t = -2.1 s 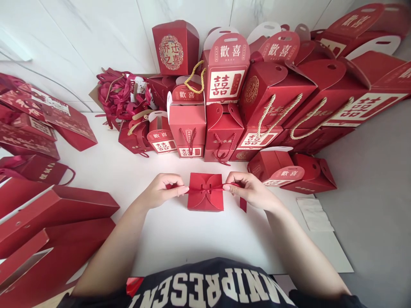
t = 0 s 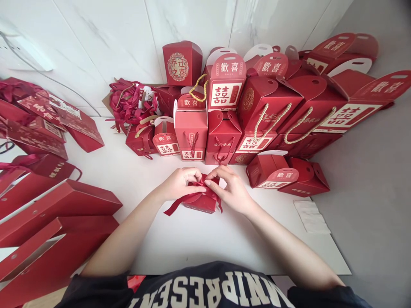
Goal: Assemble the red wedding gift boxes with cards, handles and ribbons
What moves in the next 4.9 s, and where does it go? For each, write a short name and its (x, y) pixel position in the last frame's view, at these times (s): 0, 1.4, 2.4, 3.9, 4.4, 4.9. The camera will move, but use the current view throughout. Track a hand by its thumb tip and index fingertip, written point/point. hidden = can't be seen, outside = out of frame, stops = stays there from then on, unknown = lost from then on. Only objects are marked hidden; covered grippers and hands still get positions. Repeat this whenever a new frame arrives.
left hand: (207, 190)/(201, 186) (201, 188)/(202, 185) (196, 188)/(200, 193) (194, 187)/(191, 187) (194, 184)/(191, 187) (187, 188)/(181, 194)
right hand: (208, 181)/(208, 183) (208, 189)/(207, 189) (206, 187)/(203, 189) (202, 188)/(202, 188) (203, 186)/(203, 189) (212, 182)/(215, 189)

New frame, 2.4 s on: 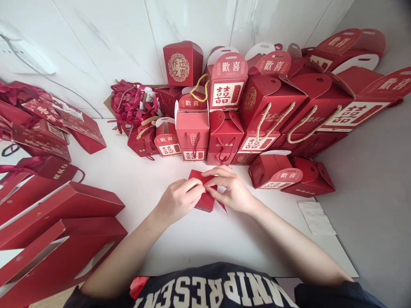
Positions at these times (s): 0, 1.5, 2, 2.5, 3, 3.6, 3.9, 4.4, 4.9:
left hand: (198, 189)/(202, 194) (196, 188)/(193, 188) (196, 185)/(193, 188) (189, 189)/(183, 195) (186, 195)/(198, 208) (183, 190)/(193, 192) (182, 191)/(194, 195) (183, 188)/(193, 187) (197, 188)/(191, 196)
right hand: (208, 188)/(205, 190) (204, 188)/(204, 189) (205, 187)/(205, 190) (214, 183)/(217, 190) (217, 178)/(212, 180) (209, 190)/(210, 188) (211, 184)/(213, 187) (211, 181)/(211, 188) (209, 181)/(207, 193)

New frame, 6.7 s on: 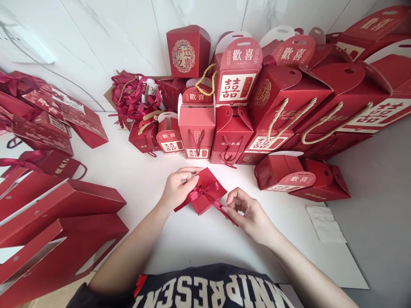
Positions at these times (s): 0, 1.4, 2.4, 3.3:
left hand: (197, 177)/(187, 191) (204, 186)/(196, 190) (197, 179)/(188, 189) (192, 176)/(187, 190)
right hand: (225, 207)/(231, 207) (214, 186)/(219, 195) (212, 175)/(221, 185) (226, 194)/(234, 209)

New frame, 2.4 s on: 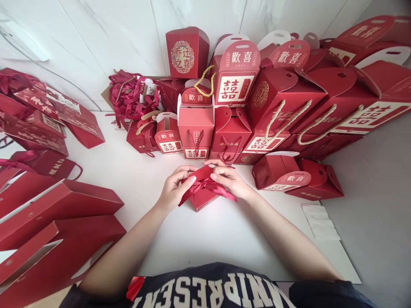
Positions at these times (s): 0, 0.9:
right hand: (211, 175)/(220, 185) (225, 193)/(232, 209)

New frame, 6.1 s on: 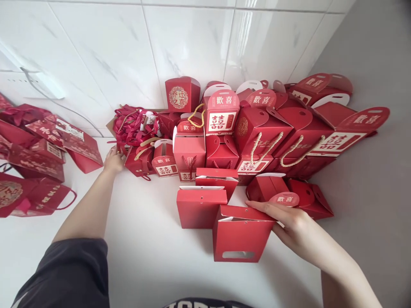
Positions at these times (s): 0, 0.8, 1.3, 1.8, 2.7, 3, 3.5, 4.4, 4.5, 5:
white folded wedding card: hidden hidden (220, 191) (260, 161) (221, 168) (222, 172) (216, 170) (231, 161) (228, 164) (187, 171)
red gift box with window: (201, 208) (201, 208) (201, 208) (196, 209) (189, 237) hidden hidden (185, 208) (185, 205) (186, 209)
red gift box with window: (241, 234) (241, 261) stops
right hand: (272, 217)/(249, 202) (278, 210)/(261, 204) (239, 206)/(233, 202) (272, 178)/(271, 178) (232, 219)/(217, 188) (229, 224)/(215, 187) (224, 216)/(217, 176) (239, 183)/(237, 185) (237, 181)/(237, 181) (199, 204)/(198, 177)

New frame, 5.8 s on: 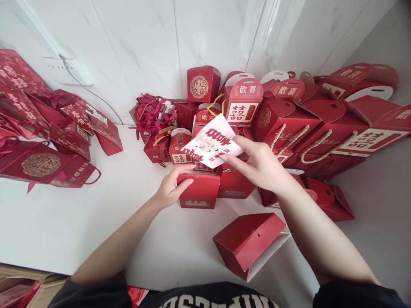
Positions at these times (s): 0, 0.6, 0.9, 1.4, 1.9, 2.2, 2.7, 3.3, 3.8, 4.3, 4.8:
white folded wedding card: (213, 144) (201, 155) (217, 164) (202, 162) (195, 195) (199, 192) (187, 184) (189, 179) (190, 179) (190, 182) (191, 182)
red gift box with window: (198, 190) (197, 192) (196, 193) (197, 192) (199, 196) (198, 195) (189, 190) stops
left hand: (191, 180)/(195, 169) (199, 184)/(196, 179) (199, 185)/(194, 185) (199, 186)/(197, 182) (192, 204)/(197, 179) (187, 191)/(193, 171) (179, 167)/(187, 161) (180, 170)/(188, 167) (177, 170)/(186, 159) (178, 171)/(189, 164) (178, 171)/(190, 166)
right hand: (221, 163)/(222, 157) (214, 177)/(214, 171) (220, 163)/(215, 150) (210, 157)/(194, 154) (196, 184)/(178, 178) (193, 188)/(172, 171) (190, 178)/(188, 172) (200, 167)/(194, 170) (202, 166)/(195, 170) (202, 170)/(196, 175) (203, 171)/(197, 175)

